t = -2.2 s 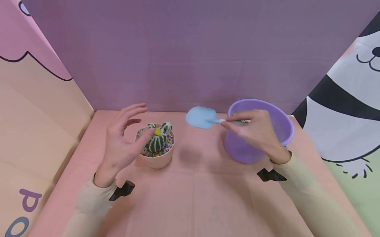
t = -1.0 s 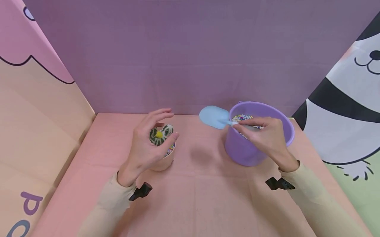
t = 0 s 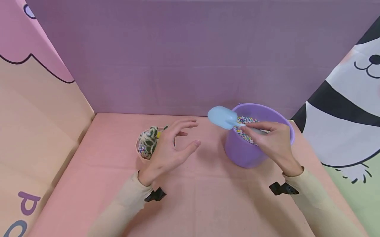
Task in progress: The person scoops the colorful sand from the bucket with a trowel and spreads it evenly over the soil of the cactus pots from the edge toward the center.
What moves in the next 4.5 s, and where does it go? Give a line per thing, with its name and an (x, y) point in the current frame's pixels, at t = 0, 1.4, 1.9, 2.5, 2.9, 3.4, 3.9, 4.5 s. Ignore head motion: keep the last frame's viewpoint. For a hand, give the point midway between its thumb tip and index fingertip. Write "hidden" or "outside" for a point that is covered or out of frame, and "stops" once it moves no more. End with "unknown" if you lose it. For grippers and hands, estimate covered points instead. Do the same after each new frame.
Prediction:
light blue plastic trowel: (231, 121) (258, 129) (267, 135) (255, 133) (254, 131) (254, 131) (261, 129) (265, 130)
left hand: (205, 133) (234, 127) (243, 129) stops
right hand: (249, 127) (271, 132) (278, 137) (264, 135) (265, 134) (264, 134) (274, 134) (279, 135)

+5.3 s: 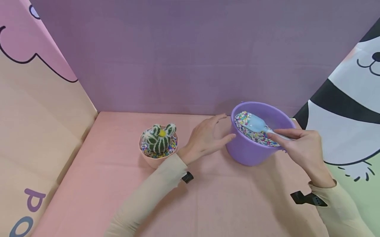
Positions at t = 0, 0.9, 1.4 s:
light blue plastic trowel: (262, 128) (254, 132) (247, 134)
left hand: (236, 125) (226, 126) (220, 124)
right hand: (276, 133) (268, 136) (262, 138)

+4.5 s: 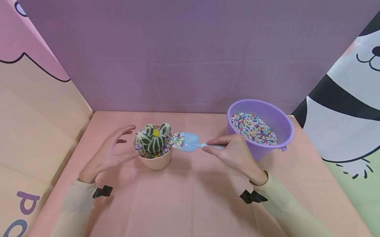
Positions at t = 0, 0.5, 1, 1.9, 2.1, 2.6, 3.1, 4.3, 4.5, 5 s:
light blue plastic trowel: (194, 144) (189, 144) stops
left hand: (147, 139) (153, 142) (154, 143) (156, 144) (157, 143) (159, 143) (160, 143) (164, 145) stops
right hand: (211, 146) (205, 144) stops

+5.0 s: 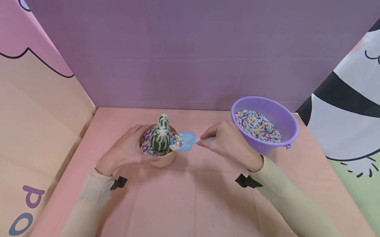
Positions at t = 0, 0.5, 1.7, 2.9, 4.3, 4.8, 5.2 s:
light blue plastic trowel: (191, 141) (190, 143) (190, 143) (190, 142) (198, 137) (205, 133) (210, 129)
left hand: (167, 141) (166, 141) (165, 141) (164, 141) (164, 141) (162, 135) (160, 129)
right hand: (206, 141) (206, 142) (205, 142) (205, 143) (214, 139) (223, 136) (228, 134)

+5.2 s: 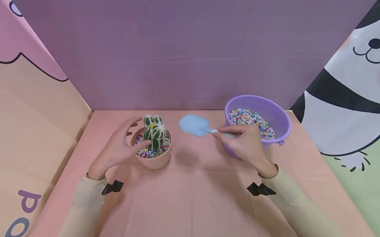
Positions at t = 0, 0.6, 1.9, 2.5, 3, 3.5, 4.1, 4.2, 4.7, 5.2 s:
light blue plastic trowel: (204, 128) (213, 126) (231, 122) (235, 121) (241, 118) (247, 116) (252, 117) stops
left hand: (155, 129) (155, 120) (186, 123) (211, 138) (227, 133) (235, 124) (241, 122) stops
right hand: (222, 133) (230, 131) (248, 128) (253, 128) (259, 126) (263, 123) stops

